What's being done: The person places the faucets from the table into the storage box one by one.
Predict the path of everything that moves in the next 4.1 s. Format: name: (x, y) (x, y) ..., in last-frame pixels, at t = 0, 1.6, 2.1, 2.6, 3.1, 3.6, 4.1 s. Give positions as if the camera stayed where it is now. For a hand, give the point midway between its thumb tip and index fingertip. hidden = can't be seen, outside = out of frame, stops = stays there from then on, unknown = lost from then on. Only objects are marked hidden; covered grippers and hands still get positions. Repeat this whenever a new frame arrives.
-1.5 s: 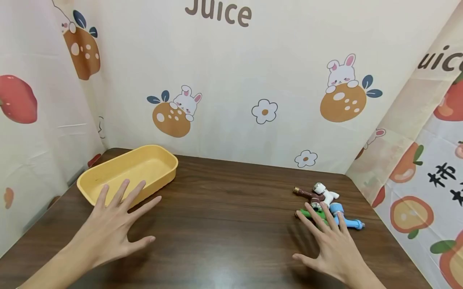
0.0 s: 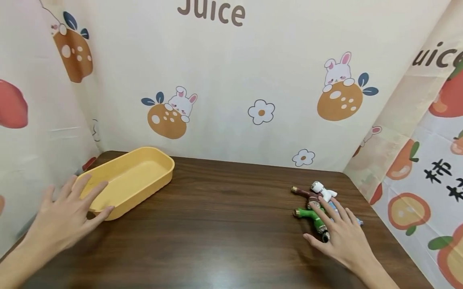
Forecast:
yellow plastic storage box: (127, 181) (127, 181) (138, 188) (148, 194) (156, 199) (161, 201) (164, 202)
right hand: (308, 222) (319, 221) (320, 222) (322, 222) stops

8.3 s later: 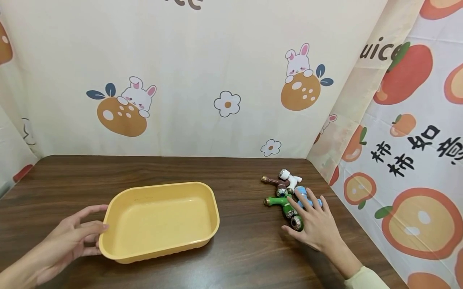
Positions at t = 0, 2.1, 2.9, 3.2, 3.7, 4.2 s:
yellow plastic storage box: (160, 222) hidden (181, 224) (182, 224) (187, 223) (190, 223)

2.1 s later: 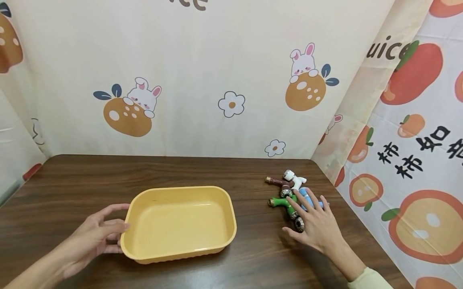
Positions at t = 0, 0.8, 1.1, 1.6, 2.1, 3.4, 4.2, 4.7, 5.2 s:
yellow plastic storage box: hidden (185, 223) (187, 223) (191, 223) (195, 223) (203, 224) stops

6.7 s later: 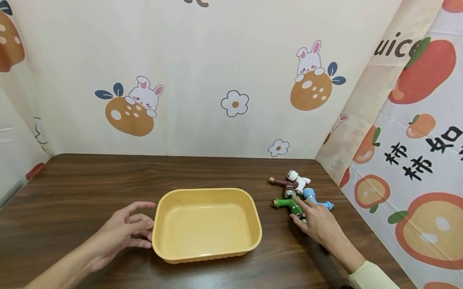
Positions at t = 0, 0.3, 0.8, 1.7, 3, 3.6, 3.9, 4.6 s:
right hand: (293, 207) (293, 209) (293, 211) (295, 212) (297, 209) (300, 207) (302, 205) (305, 202)

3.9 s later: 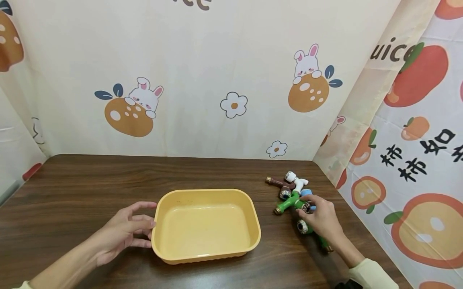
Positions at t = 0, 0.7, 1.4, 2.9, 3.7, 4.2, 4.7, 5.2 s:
right hand: (301, 206) (303, 203) (305, 201) (309, 198) (306, 199) (304, 198) stops

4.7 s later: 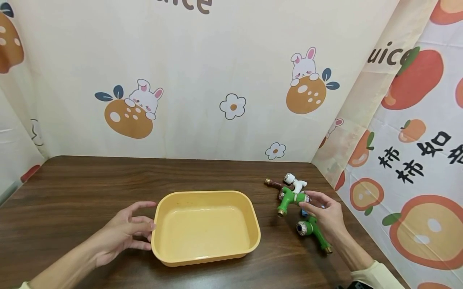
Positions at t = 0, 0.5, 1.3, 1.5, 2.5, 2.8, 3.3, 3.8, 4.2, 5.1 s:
green faucet: (290, 198) (288, 200) (284, 200) (283, 200) (278, 200) (275, 201) (273, 202) (271, 202) (268, 202) (261, 203)
right hand: (302, 199) (302, 199) (298, 198) (297, 198) (293, 199) (291, 199) (288, 199) (286, 199) (283, 199) (274, 200)

